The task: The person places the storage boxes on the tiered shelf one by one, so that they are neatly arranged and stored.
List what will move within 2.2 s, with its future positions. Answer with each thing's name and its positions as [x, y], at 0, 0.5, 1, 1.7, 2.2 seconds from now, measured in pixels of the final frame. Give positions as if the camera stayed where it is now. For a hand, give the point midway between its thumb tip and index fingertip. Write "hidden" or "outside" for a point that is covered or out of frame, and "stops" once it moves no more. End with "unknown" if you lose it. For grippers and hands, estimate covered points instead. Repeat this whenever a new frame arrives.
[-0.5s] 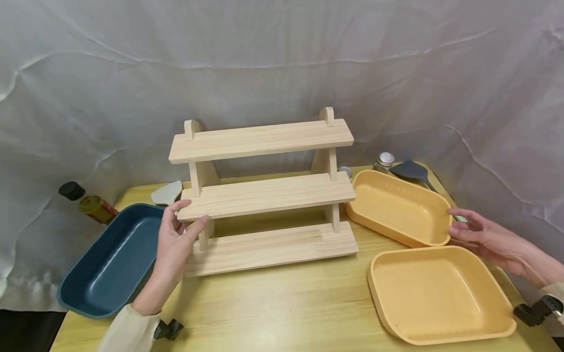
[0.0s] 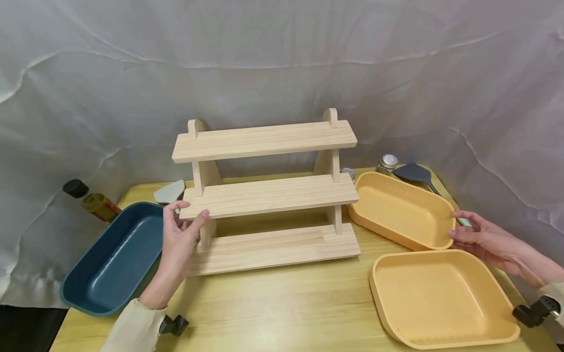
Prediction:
yellow plastic storage box: [403, 211] [405, 210] [414, 210] [439, 188] [424, 148]
right hand: [453, 225] [458, 219] [470, 215] [509, 193] [501, 153]

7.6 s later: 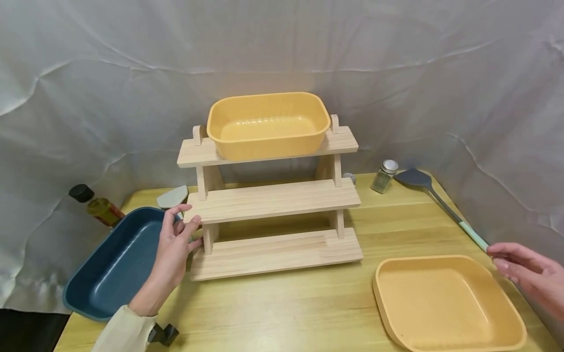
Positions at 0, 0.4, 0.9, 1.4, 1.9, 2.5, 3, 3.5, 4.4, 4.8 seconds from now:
yellow plastic storage box: [448, 303] [448, 303] [448, 303] [452, 292] [437, 259] [391, 226] [327, 212] [296, 203] [276, 193] [275, 193]
right hand: [495, 255] [485, 270] [486, 276] [498, 270] [490, 241] [444, 208] [381, 193] [350, 186] [332, 183] [330, 197]

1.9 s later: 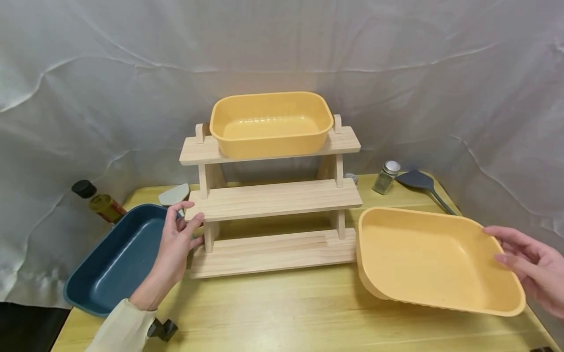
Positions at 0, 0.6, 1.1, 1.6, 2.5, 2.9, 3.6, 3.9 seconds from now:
yellow plastic storage box: [438, 261] [392, 226] [329, 212] [297, 202] [277, 192] [277, 192] [275, 184] [274, 184]
right hand: [492, 244] [447, 210] [383, 194] [352, 186] [334, 182] [332, 197] [331, 180] [331, 175]

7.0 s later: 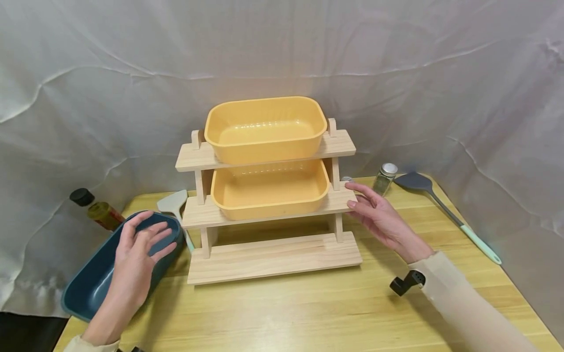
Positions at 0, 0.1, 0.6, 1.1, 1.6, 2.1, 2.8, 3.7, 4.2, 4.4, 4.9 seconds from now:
dark blue plastic storage box: [119, 266] [119, 266] [119, 266] [119, 266] [119, 266] [126, 267] [124, 266] [109, 265] [109, 268] [118, 272] [153, 284]
left hand: [156, 217] [147, 219] [110, 235] [60, 264] [53, 289] [76, 298] [77, 300] [53, 299] [42, 293] [53, 289] [95, 281]

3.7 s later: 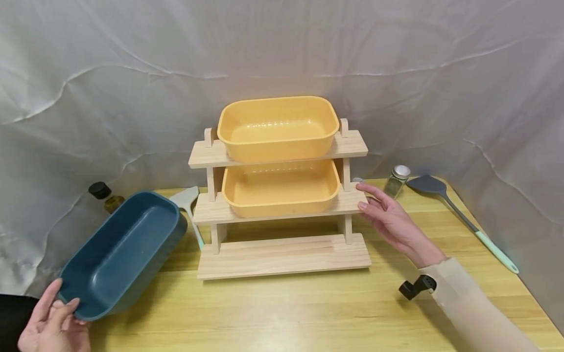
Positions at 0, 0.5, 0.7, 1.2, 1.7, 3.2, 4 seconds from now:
dark blue plastic storage box: [123, 256] [123, 260] [132, 263] [165, 276] [208, 276] [284, 263] [284, 258]
left hand: [71, 288] [61, 281] [71, 277] [110, 272] [156, 264] [233, 248] [234, 243]

